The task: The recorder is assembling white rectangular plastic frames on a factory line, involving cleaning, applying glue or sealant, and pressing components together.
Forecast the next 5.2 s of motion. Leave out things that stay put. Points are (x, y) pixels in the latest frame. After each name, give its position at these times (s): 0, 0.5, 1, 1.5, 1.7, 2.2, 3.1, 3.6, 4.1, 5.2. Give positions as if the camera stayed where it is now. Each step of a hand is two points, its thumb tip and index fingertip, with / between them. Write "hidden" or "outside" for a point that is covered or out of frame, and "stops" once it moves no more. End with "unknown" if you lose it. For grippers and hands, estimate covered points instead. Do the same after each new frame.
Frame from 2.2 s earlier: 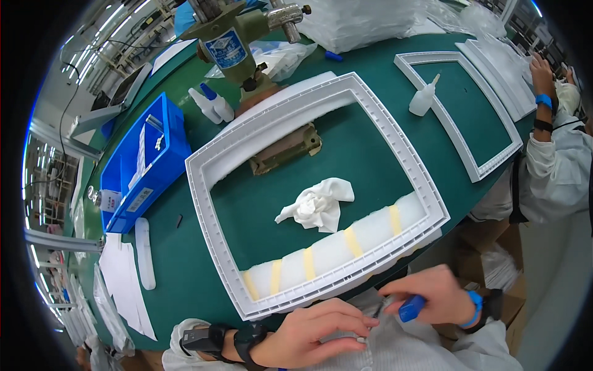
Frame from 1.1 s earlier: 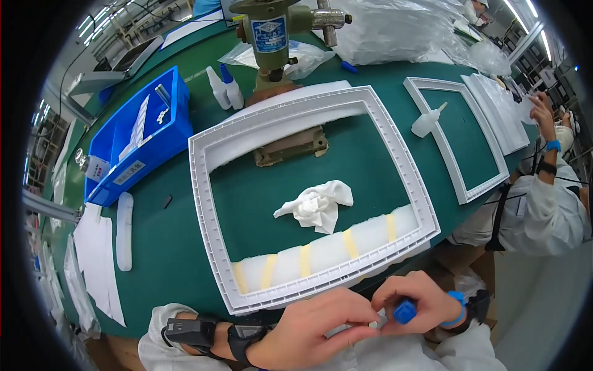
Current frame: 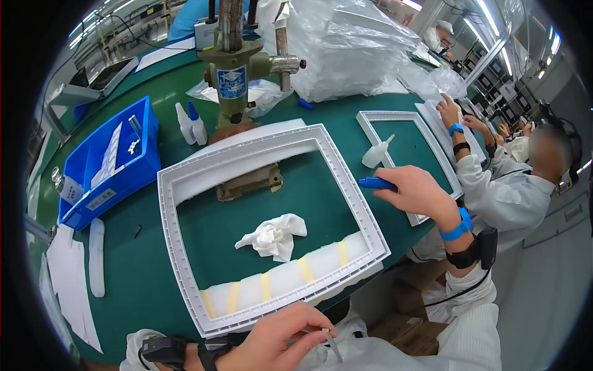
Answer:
blue pen-shaped tester: (380, 184) (409, 185) (365, 327) (357, 336) (360, 343) (356, 366) (348, 370) (343, 370) (349, 369) (354, 366)
thin silver rod of stacked magnets: (333, 346) (334, 346) (328, 329) (326, 338) hidden hidden hidden hidden hidden hidden
left hand: (322, 336)/(329, 331) (322, 333)/(328, 326) (317, 333)/(329, 317) (310, 349)/(317, 340) (313, 358)/(319, 352) outside (289, 335)/(297, 327) (286, 319)/(298, 308) (289, 308)/(297, 303) (284, 311)/(295, 300)
right hand: (380, 192)/(385, 184) (392, 206)/(392, 195) (336, 337)/(329, 321) (335, 344)/(323, 333) (336, 351)/(322, 342) outside outside outside outside outside

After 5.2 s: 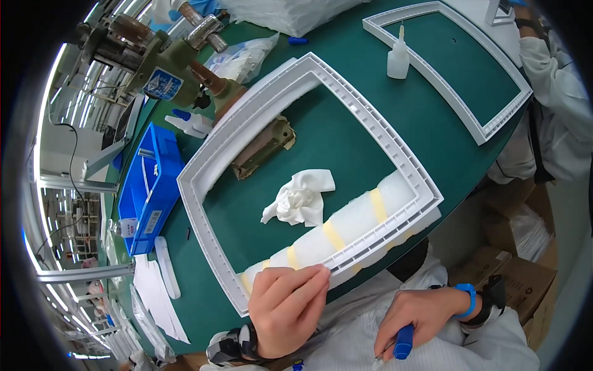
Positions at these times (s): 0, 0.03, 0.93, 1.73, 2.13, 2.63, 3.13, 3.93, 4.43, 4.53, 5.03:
blue pen-shaped tester: (404, 341) (404, 341) (403, 337) (396, 306) (392, 310) (388, 331) (385, 341) (393, 346) (419, 321) (425, 314) (415, 316)
left hand: (320, 284)/(324, 272) (321, 284)/(324, 272) (318, 286)/(322, 278) (344, 330)/(357, 312) (352, 331)/(360, 323) (366, 357)/(354, 352) (364, 365)/(358, 360) (230, 301)/(228, 296) (203, 245)/(203, 239) stops
right hand: (398, 354)/(379, 353) (397, 354)/(378, 353) (391, 352)/(376, 350) (370, 328)/(366, 320) (373, 328)/(368, 317) (379, 342)/(372, 336) (384, 352)/(372, 348) (395, 358)/(386, 356) (399, 343)/(388, 338) (400, 337)/(390, 332) (395, 337)/(385, 331)

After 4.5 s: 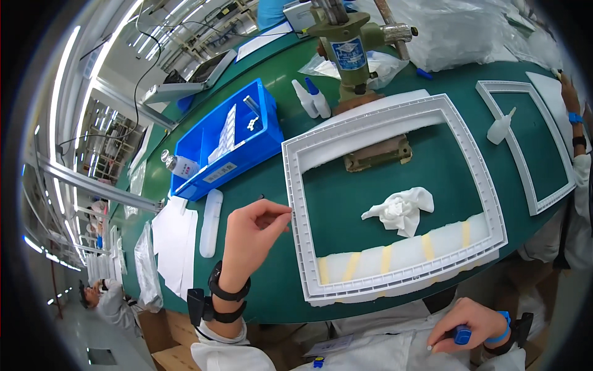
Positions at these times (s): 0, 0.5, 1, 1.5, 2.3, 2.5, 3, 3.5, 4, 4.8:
blue pen-shaped tester: (462, 335) (452, 337) (450, 336) (449, 334) (439, 239) (303, 196) (347, 210) (341, 204) (340, 204) (354, 191)
thin silver rod of stacked magnets: hidden hidden hidden hidden (405, 296) (287, 269) (267, 210) (269, 216) (267, 212) (264, 214)
left hand: (286, 215)/(288, 211) (289, 214)/(290, 208) (292, 216)/(290, 212) (283, 209)/(284, 193) (282, 278)/(310, 272) (304, 309)/(332, 301) (264, 228)/(266, 226) (267, 229)/(260, 235) (266, 227)/(260, 227) (265, 224)/(258, 209)
right hand: (436, 352)/(429, 347) (430, 352)/(423, 346) (429, 351)/(422, 345) (428, 350)/(421, 343) (396, 270)/(389, 270) (253, 201)/(263, 202) (348, 224)/(353, 209) (339, 217)/(342, 207) (337, 217)/(340, 206) (358, 204)/(358, 191)

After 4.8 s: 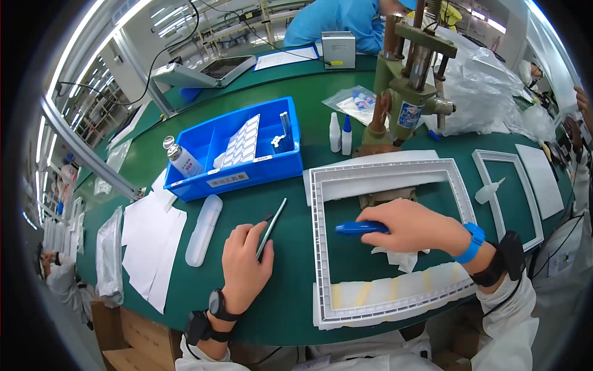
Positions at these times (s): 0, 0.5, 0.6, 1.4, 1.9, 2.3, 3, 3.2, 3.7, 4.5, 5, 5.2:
blue pen-shaped tester: (366, 227) (415, 227) (414, 228) (421, 230) stops
thin silver rod of stacked magnets: (268, 234) (268, 239) (346, 203) stops
small dark metal punch: (269, 218) (265, 219) (265, 215) hidden hidden (358, 152) (376, 159) stops
press lever wrapped with white cloth: (434, 80) (434, 80) (434, 80) (434, 80) (423, 47) (412, 59) (426, 58) (431, 60) (461, 87) (469, 99) stops
left hand: (266, 244)/(263, 227) (260, 234)/(260, 221) (261, 224)/(265, 212) (256, 205)/(255, 196) (272, 202)/(273, 190) (356, 156)/(356, 153) (377, 164)/(371, 159) stops
right hand: (369, 239)/(366, 228) (417, 234)/(411, 221) (418, 236)/(412, 224) (467, 92)/(458, 84) (416, 12)/(422, 12) (406, 5)/(406, 12) outside outside/(444, 2) (493, 55)/(489, 54) (505, 83)/(504, 79) (504, 72)/(500, 70) (504, 73)/(499, 70)

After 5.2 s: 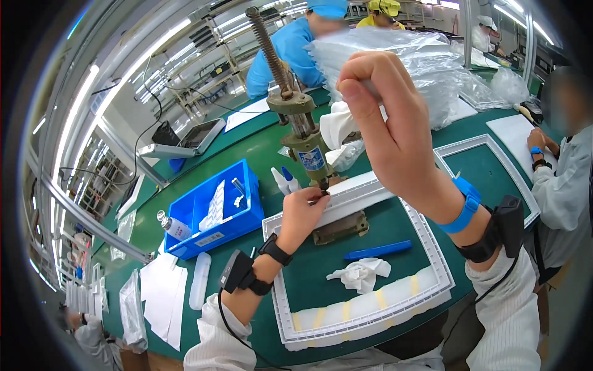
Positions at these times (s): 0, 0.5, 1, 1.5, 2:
press lever wrapped with white cloth: (337, 125) (337, 128) (342, 136) (342, 132) (355, 148)
right hand: (348, 85)/(348, 83) (353, 95)/(354, 92) (364, 115)/(360, 112) (362, 106)/(358, 104) (374, 173)/(375, 170)

